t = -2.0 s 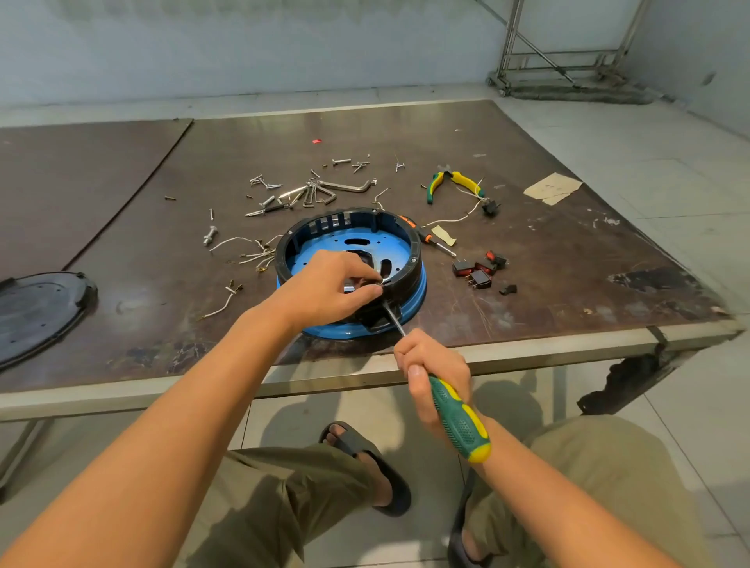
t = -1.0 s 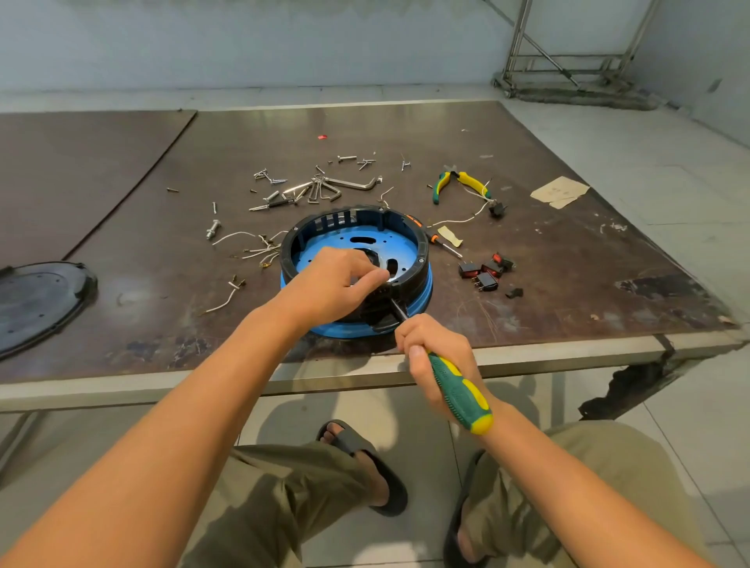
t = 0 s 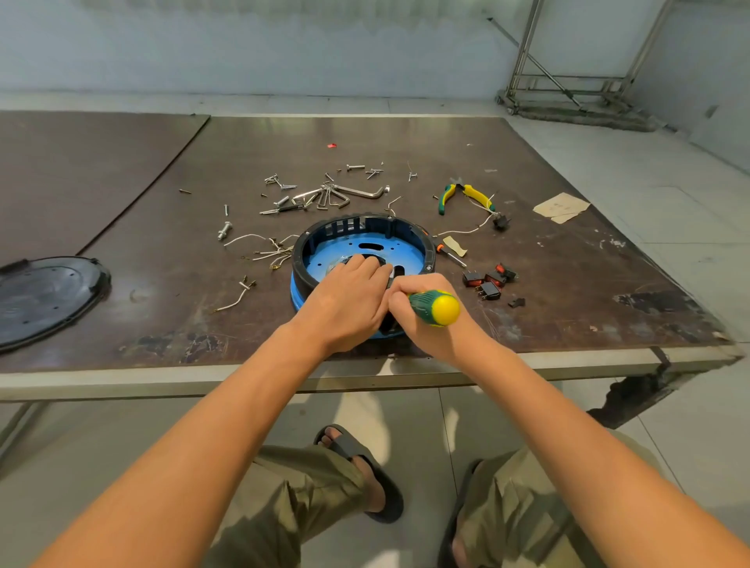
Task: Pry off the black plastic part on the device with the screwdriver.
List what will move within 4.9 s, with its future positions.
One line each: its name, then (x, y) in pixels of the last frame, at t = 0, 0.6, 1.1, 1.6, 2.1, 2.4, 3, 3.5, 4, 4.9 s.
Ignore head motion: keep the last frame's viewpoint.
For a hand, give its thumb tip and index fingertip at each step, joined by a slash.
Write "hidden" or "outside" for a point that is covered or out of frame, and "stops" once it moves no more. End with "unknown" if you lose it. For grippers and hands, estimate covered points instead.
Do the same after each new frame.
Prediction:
green and yellow screwdriver: (422, 305) (419, 305) (428, 307) (425, 326) (460, 259) (503, 299) (600, 275) (523, 276) (499, 285) (423, 205)
round blue and black appliance base: (363, 275) (363, 276) (362, 276) (363, 275) (363, 275) (364, 275) (371, 273) (371, 273) (366, 272) (373, 245)
small black plastic part: hidden hidden hidden hidden hidden (391, 278) (407, 259) (451, 259) (470, 272) (459, 268)
left hand: (394, 284)/(387, 276) (391, 285)/(384, 281) (392, 283)/(384, 284) (392, 286)/(383, 287) (395, 281)/(387, 284) (393, 283)/(388, 281) (411, 264)/(407, 233) (445, 268)/(444, 250) (426, 287)/(405, 284) (307, 193)/(349, 207)
right hand: (392, 295)/(390, 313) (387, 295)/(385, 314) (397, 287)/(397, 304) (388, 298)/(387, 322) (408, 264)/(410, 281) (432, 276)/(426, 303) (480, 249)/(468, 259) (452, 267)/(456, 246) (472, 288)/(468, 257) (367, 232)/(363, 213)

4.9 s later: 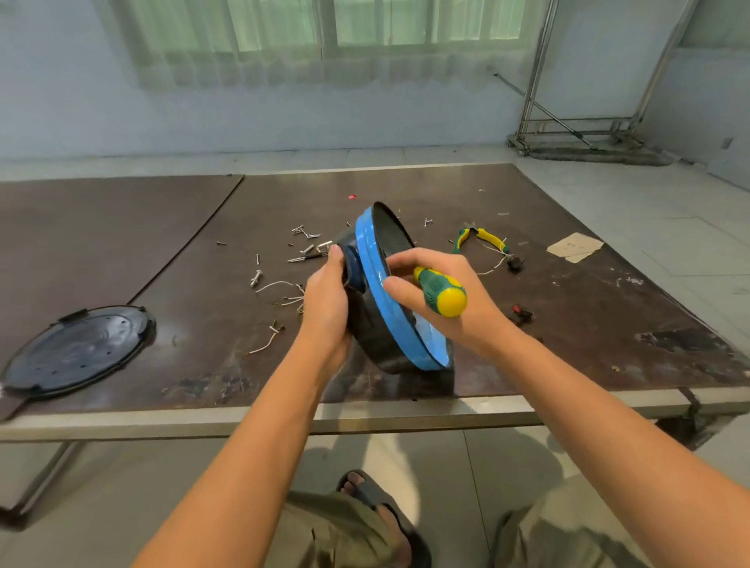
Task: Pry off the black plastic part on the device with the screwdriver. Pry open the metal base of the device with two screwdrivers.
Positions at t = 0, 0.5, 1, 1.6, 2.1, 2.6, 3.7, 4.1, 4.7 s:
green and yellow screwdriver: (430, 282) (371, 327) (432, 295) (499, 282) (462, 283) (462, 283) (417, 239) (349, 241) (357, 269)
black and orange screwdriver: (457, 288) (457, 288) (457, 288) (457, 288) (453, 257) (449, 225) (405, 216) (370, 195) (411, 273)
round blue and black appliance base: (393, 293) (382, 289) (375, 309) (379, 308) (379, 308) (377, 301) stops
left hand: (333, 249)/(371, 259) (309, 317)/(338, 255) (345, 319)/(361, 321) (392, 317)/(397, 308) (381, 306)/(397, 297) (411, 336)/(409, 322) (416, 274)/(401, 244) (365, 239)/(353, 226) (364, 266)/(362, 256)
right hand: (387, 282)/(383, 265) (371, 319)/(365, 307) (426, 302)/(425, 297) (526, 289)/(505, 284) (441, 285)/(442, 275) (460, 236)/(458, 227) (411, 245)/(406, 217) (364, 183)/(374, 187) (430, 256)/(416, 264)

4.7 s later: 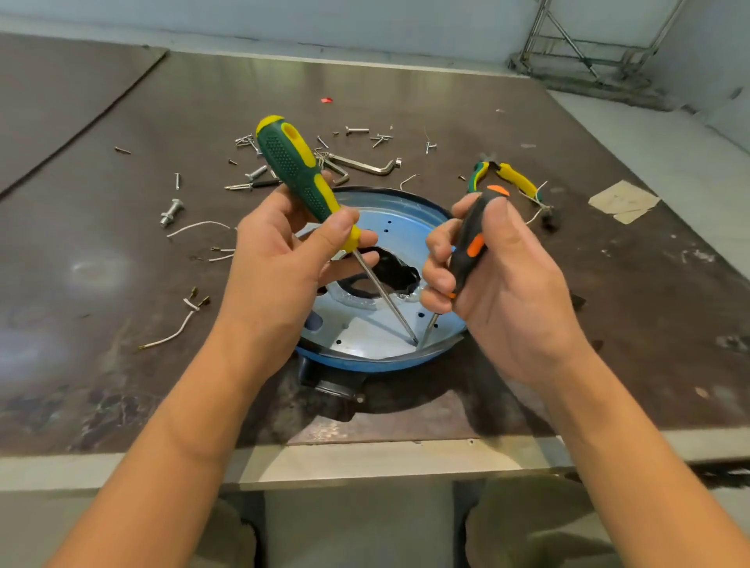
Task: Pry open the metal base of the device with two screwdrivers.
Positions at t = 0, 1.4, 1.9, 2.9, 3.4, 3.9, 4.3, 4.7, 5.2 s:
green and yellow screwdriver: (334, 223) (328, 229) (326, 229) (323, 237) stops
left hand: (348, 214)/(345, 195) (350, 233)/(302, 161) (347, 233)/(266, 133) (343, 233)/(268, 145) (336, 237)/(266, 144) (331, 235)/(254, 143) (341, 233)/(263, 139) (338, 235)/(261, 139) (341, 236)/(267, 144)
right hand: (479, 206)/(447, 218) (464, 213)/(427, 192) (468, 214)/(448, 186) (460, 208)/(462, 177) (468, 205)/(461, 176) (479, 213)/(478, 175) (476, 200)/(474, 177) (469, 197)/(470, 176) (489, 209)/(472, 179)

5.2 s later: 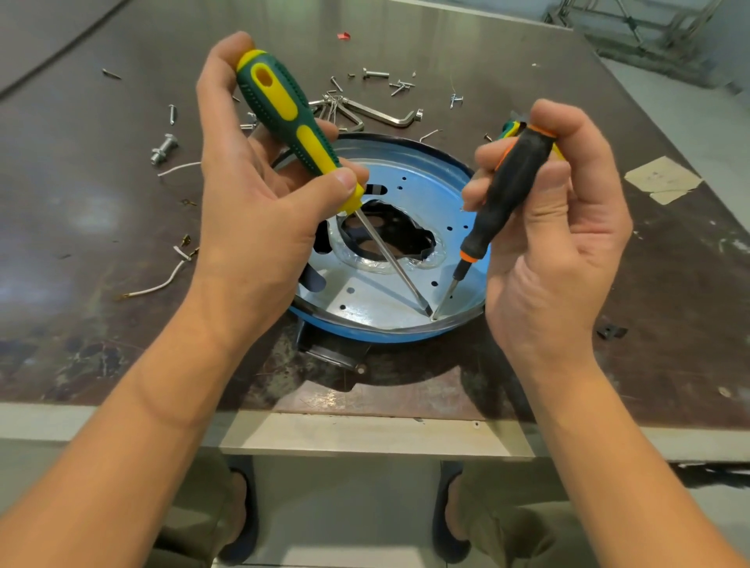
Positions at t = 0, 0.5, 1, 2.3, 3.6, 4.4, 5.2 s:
green and yellow screwdriver: (333, 182) (339, 183) (340, 187) stops
left hand: (356, 184)/(273, 61) (354, 186)/(273, 58) (361, 181)/(277, 63) (362, 170)/(281, 76) (358, 173)/(274, 78) (360, 151)/(276, 77) (346, 135)/(271, 80)
right hand: (535, 165)/(520, 126) (534, 167)/(518, 124) (534, 147)/(520, 116) (521, 165)/(518, 118) (495, 145)/(500, 115) (472, 157)/(503, 119) (488, 139)/(493, 111)

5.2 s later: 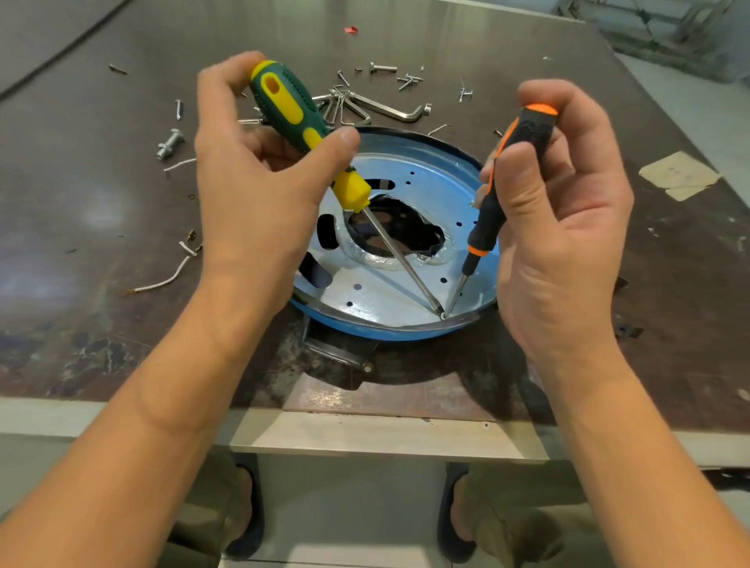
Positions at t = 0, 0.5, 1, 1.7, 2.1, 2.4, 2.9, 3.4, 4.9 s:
green and yellow screwdriver: (346, 185) (331, 222) stops
left hand: (354, 127)/(278, 70) (312, 162)/(266, 150) (315, 165)/(264, 152) (324, 171)/(273, 139) (359, 255)/(341, 199) (361, 249)/(349, 205) stops
right hand: (502, 129)/(508, 101) (518, 145)/(503, 102) (525, 134)/(509, 104) (498, 152)/(502, 103) (497, 153)/(498, 102) (543, 160)/(534, 98) (537, 149)/(525, 99) (538, 132)/(523, 107) (517, 120)/(517, 89)

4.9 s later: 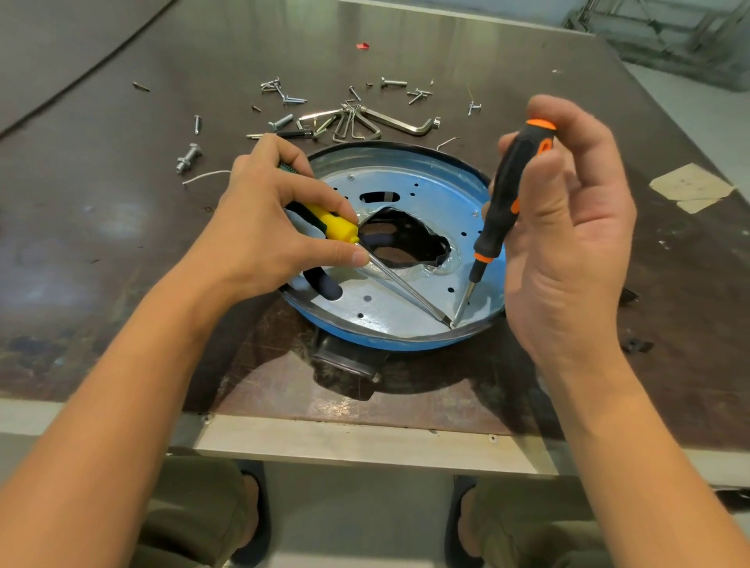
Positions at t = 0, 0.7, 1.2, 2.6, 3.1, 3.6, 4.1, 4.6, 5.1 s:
right hand: (521, 142)/(521, 111) (527, 157)/(530, 112) (522, 166)/(524, 115) (524, 176)/(522, 124) (528, 161)/(522, 113) (545, 159)/(520, 117) (542, 161)/(523, 112) (530, 146)/(521, 120) (539, 161)/(529, 119)

